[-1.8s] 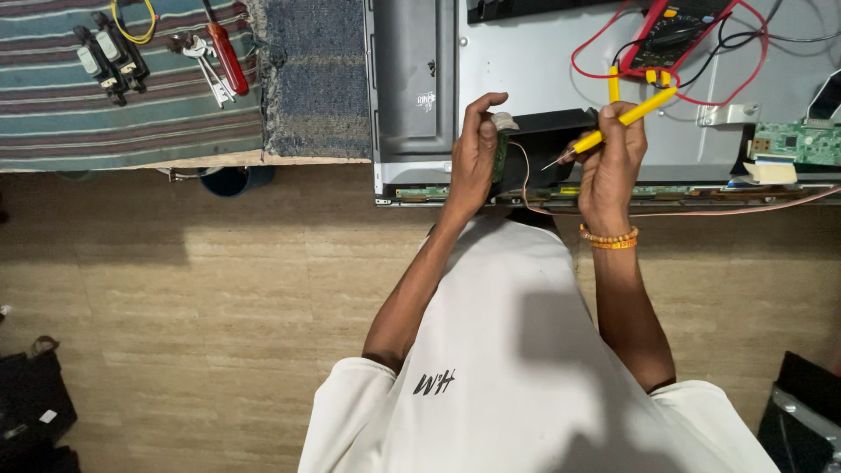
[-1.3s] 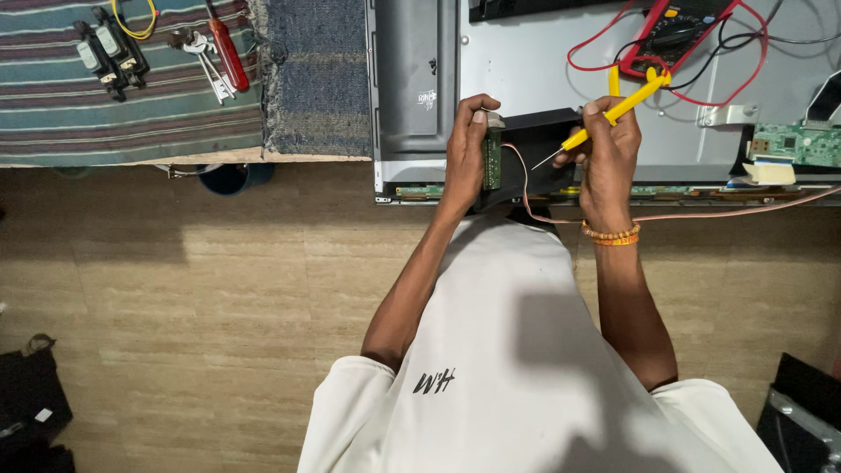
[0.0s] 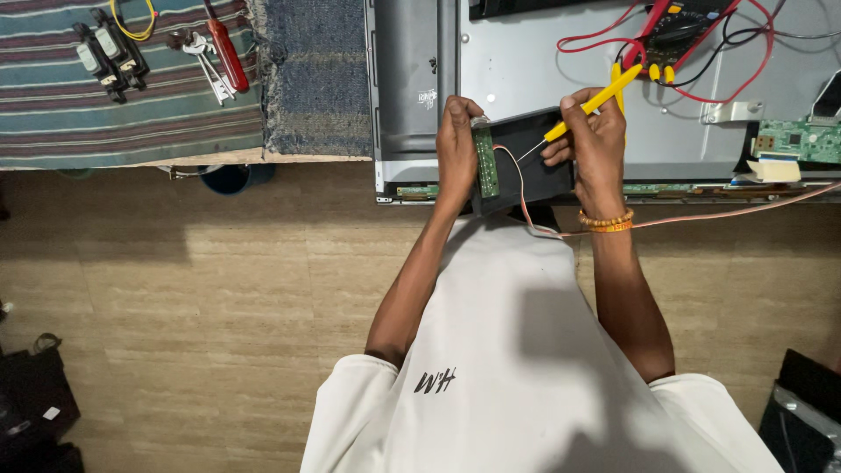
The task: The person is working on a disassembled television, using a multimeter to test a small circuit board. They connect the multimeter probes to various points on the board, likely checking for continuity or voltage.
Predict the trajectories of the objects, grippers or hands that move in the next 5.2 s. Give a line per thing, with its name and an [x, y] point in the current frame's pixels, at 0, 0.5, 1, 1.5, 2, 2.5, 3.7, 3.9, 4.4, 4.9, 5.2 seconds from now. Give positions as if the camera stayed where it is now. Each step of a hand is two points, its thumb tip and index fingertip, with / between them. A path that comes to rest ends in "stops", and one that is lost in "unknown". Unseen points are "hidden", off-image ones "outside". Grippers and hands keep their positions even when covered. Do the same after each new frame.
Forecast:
black bracket with small green circuit board: [520, 158] [511, 124] [509, 119] [507, 112] [502, 122] stops
yellow probe with red lead: [594, 102] [615, 103] [611, 111] [566, 127] [523, 47] [565, 67] [208, 181] [322, 135] [363, 137] [398, 143] [456, 136]
yellow probe with black lead: [619, 97] [619, 97] [619, 97] [619, 97] [632, 108] [645, 110] [792, 142] [754, 105] [758, 66] [669, 48] [708, 43]
left hand: [454, 104]/[477, 119] [462, 66]/[472, 83] [459, 72]/[464, 70] [512, 140]/[495, 106] [534, 56]/[538, 23] [540, 127]/[588, 28] [190, 211]/[205, 153] [293, 146]/[323, 112] [342, 142]/[373, 119] [381, 142]/[411, 128] [444, 131]/[470, 123]
right hand: [567, 100]/[572, 101] [595, 96]/[584, 100] [585, 110]/[586, 113] [543, 140]/[554, 131] [593, 127]/[616, 107] [609, 126]/[623, 117] [766, 118]/[774, 106] [710, 84]/[742, 52] [716, 67]/[727, 57] [660, 68]/[667, 40] [660, 51]/[669, 60]

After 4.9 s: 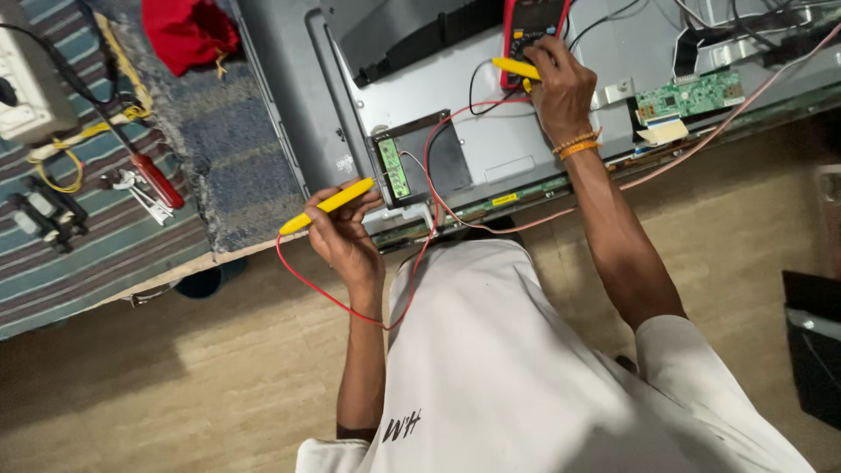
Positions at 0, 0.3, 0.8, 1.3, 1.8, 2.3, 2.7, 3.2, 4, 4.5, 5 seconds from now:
yellow probe with red lead: [327, 206] [374, 186] [403, 171] [387, 175] [373, 179] [319, 202] [360, 200] [374, 189] stops
yellow probe with black lead: [516, 67] [549, 51] [579, 35] [580, 32] [569, 22] [566, 111] [463, 184] [421, 184] [413, 178] stops
red digital multimeter: [534, 33] [544, 42] [546, 33] [549, 26] [545, 21] [535, 43] stops
left hand: [310, 211]/[336, 190] [360, 186]/[385, 171] [389, 170]/[413, 155] [371, 178]/[395, 163] [356, 183]/[381, 165] [318, 201]/[324, 188] [377, 188]/[370, 175] [384, 178]/[376, 169] [385, 173]/[378, 164] stops
right hand: [541, 72]/[534, 51] [537, 58]/[548, 63] [540, 41]/[540, 50] [541, 38]/[543, 45] [538, 35]/[539, 43] [566, 98]/[540, 114] [441, 176]/[448, 166] [408, 169]/[416, 163] [402, 168]/[408, 160] stops

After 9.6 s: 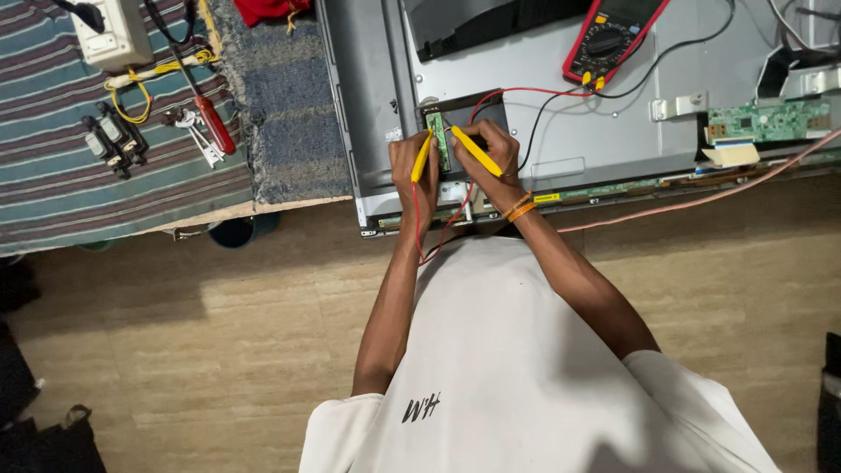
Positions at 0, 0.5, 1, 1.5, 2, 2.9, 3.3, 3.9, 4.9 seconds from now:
yellow probe with red lead: [422, 158] [423, 160] [416, 144] [419, 144] [420, 144] [418, 142] [424, 148] [413, 100] [412, 86]
yellow probe with black lead: [477, 151] [473, 156] [470, 140] [473, 142] [472, 144] [471, 143] [472, 138] [469, 92] [451, 70]
left hand: [434, 143]/[429, 135] [435, 145]/[429, 136] [429, 134]/[423, 125] [430, 130]/[424, 124] [433, 131]/[428, 123] [427, 128]/[422, 121] [436, 133]/[434, 118] [433, 110]/[430, 101] [433, 102]/[425, 93]
right hand: [455, 140]/[463, 136] [453, 146]/[460, 138] [447, 138]/[452, 127] [450, 134]/[457, 123] [451, 141]/[455, 125] [447, 140]/[450, 120] [456, 137]/[458, 121] [445, 109]/[455, 101] [432, 86]/[451, 95]

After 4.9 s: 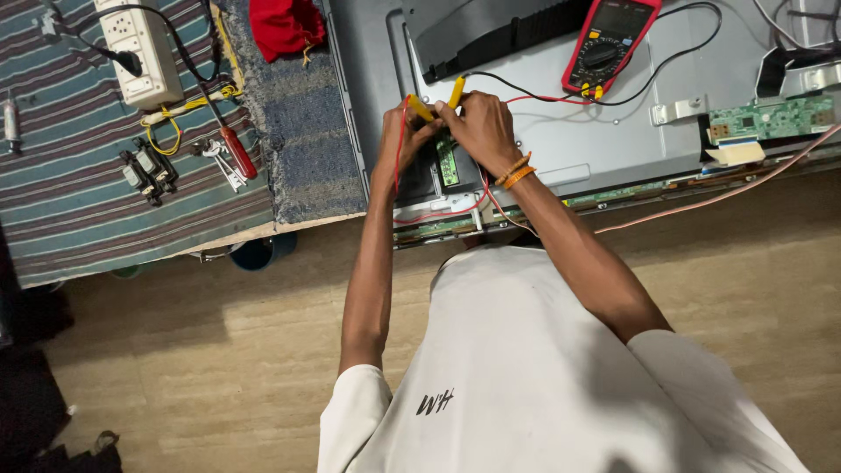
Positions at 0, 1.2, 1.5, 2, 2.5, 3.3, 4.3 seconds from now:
yellow probe with red lead: [420, 108] [414, 114] [415, 116] [416, 122] [407, 121] [410, 120] [412, 115]
yellow probe with black lead: [456, 92] [444, 101] [443, 105] [446, 115] [435, 112] [436, 112] [440, 102]
right hand: [439, 106]/[456, 115] [429, 118]/[435, 97] [470, 161]/[480, 132] [539, 206]/[538, 196] [560, 203]/[559, 193] [587, 191]/[586, 184] [549, 182]/[548, 175]

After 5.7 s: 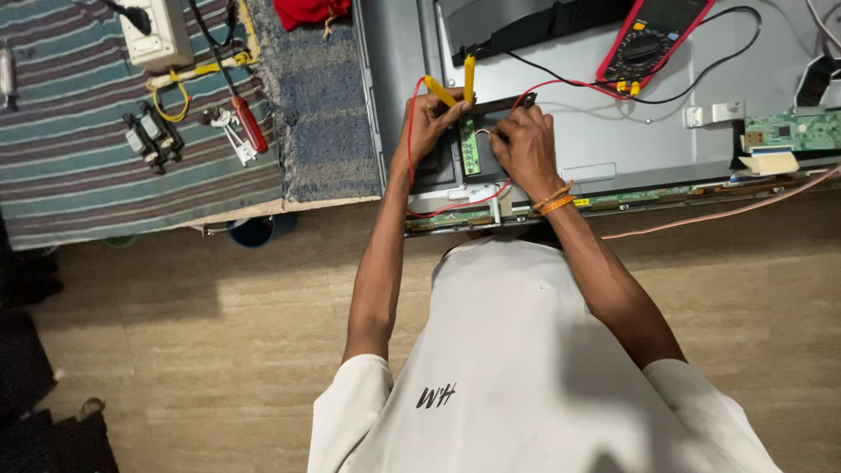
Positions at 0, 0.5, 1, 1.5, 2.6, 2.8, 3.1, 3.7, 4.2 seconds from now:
yellow probe with red lead: [440, 92] [448, 92] [440, 88] [437, 92] [420, 84] [425, 80] [425, 80] [420, 94] [436, 75]
yellow probe with black lead: [469, 79] [477, 80] [468, 77] [465, 85] [445, 76] [450, 73] [449, 73] [444, 86] [463, 63]
left hand: [467, 105]/[468, 92] [471, 107]/[471, 92] [469, 101]/[467, 97] [468, 105]/[470, 94] [454, 98]/[458, 89] [458, 95]/[461, 89] [459, 95]/[461, 87] [454, 105]/[455, 97] [467, 86]/[467, 81]
right hand: [493, 139]/[496, 134] [490, 142]/[495, 138] [506, 145]/[509, 130] [595, 188]/[598, 176] outside outside outside outside [675, 110]/[676, 104]

